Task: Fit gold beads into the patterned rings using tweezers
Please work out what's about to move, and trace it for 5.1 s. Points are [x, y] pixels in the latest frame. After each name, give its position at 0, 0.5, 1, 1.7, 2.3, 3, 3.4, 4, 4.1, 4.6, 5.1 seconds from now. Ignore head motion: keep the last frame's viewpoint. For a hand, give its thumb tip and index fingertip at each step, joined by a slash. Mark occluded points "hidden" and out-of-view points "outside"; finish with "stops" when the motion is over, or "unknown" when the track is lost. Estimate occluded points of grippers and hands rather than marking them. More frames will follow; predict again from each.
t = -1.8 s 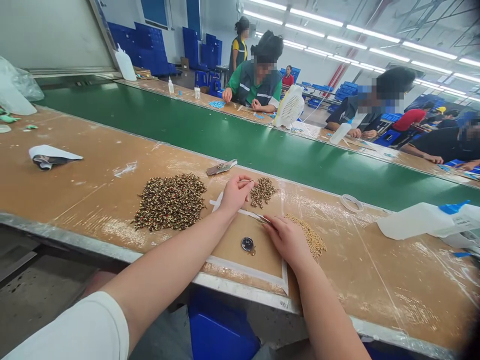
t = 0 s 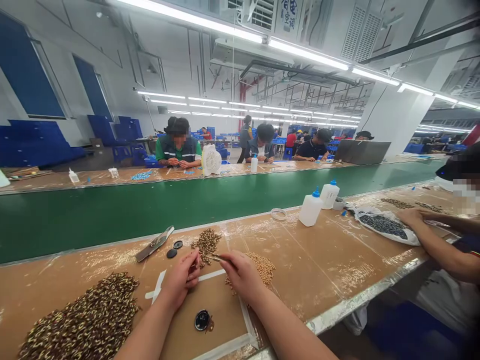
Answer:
metal tweezers: [221, 260] [228, 252] [221, 255] [222, 254] [221, 256] [217, 252] [218, 260] [222, 262] stops
left hand: [202, 250]/[199, 262] [201, 249]/[201, 263] [205, 253]/[206, 263] [207, 253]/[211, 258] [204, 250]/[199, 267] unknown

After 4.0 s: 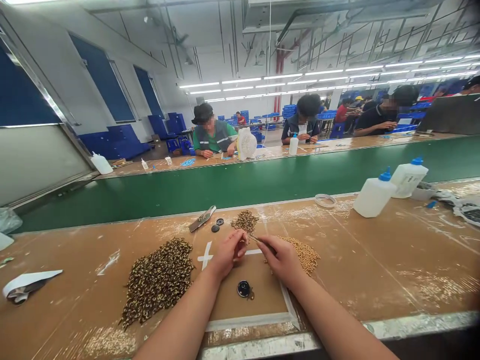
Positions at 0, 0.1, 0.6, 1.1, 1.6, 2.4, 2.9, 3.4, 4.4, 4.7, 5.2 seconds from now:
metal tweezers: [259, 241] [257, 240] [259, 239] [259, 241] [261, 244] [260, 248] [264, 289] [262, 288] [257, 233] stops
left hand: [243, 231]/[246, 240] [243, 232]/[246, 240] [246, 234]/[250, 241] [249, 240]/[251, 240] [252, 243]/[253, 247] [244, 229]/[239, 237] [249, 235]/[245, 232] [251, 234]/[253, 231] [252, 238]/[253, 233] [253, 238]/[252, 236] [251, 234]/[248, 234]
right hand: [260, 245]/[255, 241] [260, 244]/[254, 241] [263, 243]/[257, 240] [263, 246]/[258, 243] [264, 248]/[260, 248] [264, 252]/[262, 255] [263, 289]/[266, 300] [262, 292]/[269, 303] [261, 238]/[264, 244] [264, 240]/[266, 246] [263, 236]/[266, 245]

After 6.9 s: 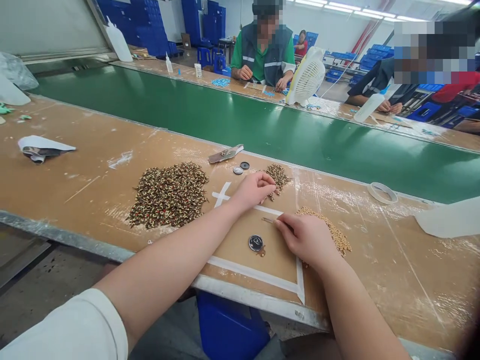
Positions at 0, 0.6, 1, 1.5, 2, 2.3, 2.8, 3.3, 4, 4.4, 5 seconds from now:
metal tweezers: [273, 222] [299, 197] [294, 199] [291, 198] [291, 197] [289, 197] [289, 198] [289, 200] [288, 197] [299, 193] [302, 192]
left hand: [276, 187]/[273, 185] [280, 191]/[278, 189] [282, 193]/[278, 191] [282, 194]/[277, 191] [283, 196]/[277, 194] [282, 196]/[277, 194] [282, 196]/[278, 194] [282, 198]/[277, 196] [282, 196]/[277, 194] [281, 192]/[275, 190] [285, 193]/[279, 192]
right hand: [278, 222]/[283, 230] [301, 199]/[298, 211] [294, 200]/[294, 212] [294, 200]/[293, 212] [293, 201]/[294, 213] [292, 201]/[294, 213] [292, 202]/[293, 213] [292, 203]/[292, 215] [293, 202]/[292, 212] [303, 199]/[298, 206] [306, 199]/[296, 197]

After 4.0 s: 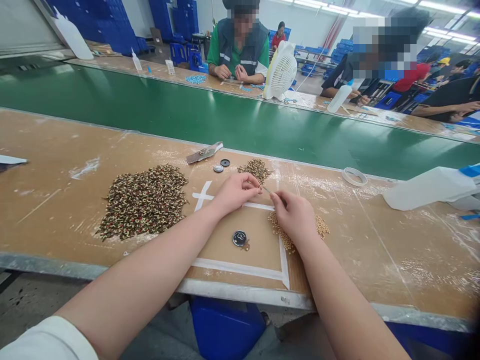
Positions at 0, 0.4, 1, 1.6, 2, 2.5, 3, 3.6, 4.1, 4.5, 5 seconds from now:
metal tweezers: [269, 191] [278, 185] [279, 184] [277, 185] [276, 184] [277, 183] [284, 185] [291, 187] [302, 190] [322, 182] [294, 186]
left hand: [262, 191]/[258, 189] [261, 187]/[256, 185] [264, 187]/[259, 187] [265, 187]/[260, 188] [264, 187]/[259, 187] [264, 187]/[258, 186] [266, 185]/[258, 185] [264, 184]/[258, 184] [253, 190]/[252, 189] [248, 193]/[245, 192] [249, 181]/[247, 181]
right hand: [273, 195]/[274, 204] [281, 191]/[278, 198] [282, 190]/[274, 190] [281, 190]/[272, 191] [281, 190]/[272, 192] [281, 189]/[273, 193] [287, 184]/[278, 192] [296, 179]/[284, 189] [306, 181]/[303, 172] [307, 180]/[300, 174] [282, 195]/[281, 192]

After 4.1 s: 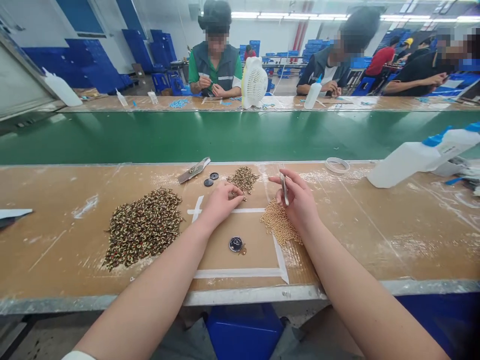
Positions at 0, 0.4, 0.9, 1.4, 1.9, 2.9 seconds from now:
metal tweezers: [284, 189] [299, 178] [278, 186] [270, 193] [270, 193] [281, 186]
small patterned ring: [245, 199] hidden hidden hidden hidden [259, 196]
left hand: [243, 197]/[242, 196] [239, 200]/[237, 200] [237, 190]/[236, 189] [243, 193]/[244, 194] [249, 195]/[249, 197] [258, 194]/[256, 207]
right hand: [286, 180]/[282, 172] [285, 179]/[280, 174] [269, 197]/[268, 194] [265, 203]/[263, 202] [264, 203]/[263, 202] [267, 192]/[268, 189]

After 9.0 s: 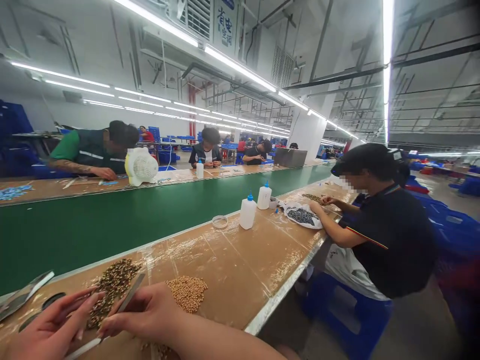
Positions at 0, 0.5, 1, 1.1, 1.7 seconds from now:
metal tweezers: [126, 302] [128, 300] [122, 309] [120, 314] [112, 351]
small patterned ring: [101, 335] [98, 334] [92, 346] [88, 359] outside
right hand: [90, 338]/[106, 325] [95, 334]/[109, 321] [98, 334]/[105, 331] [91, 353]/[101, 350] outside

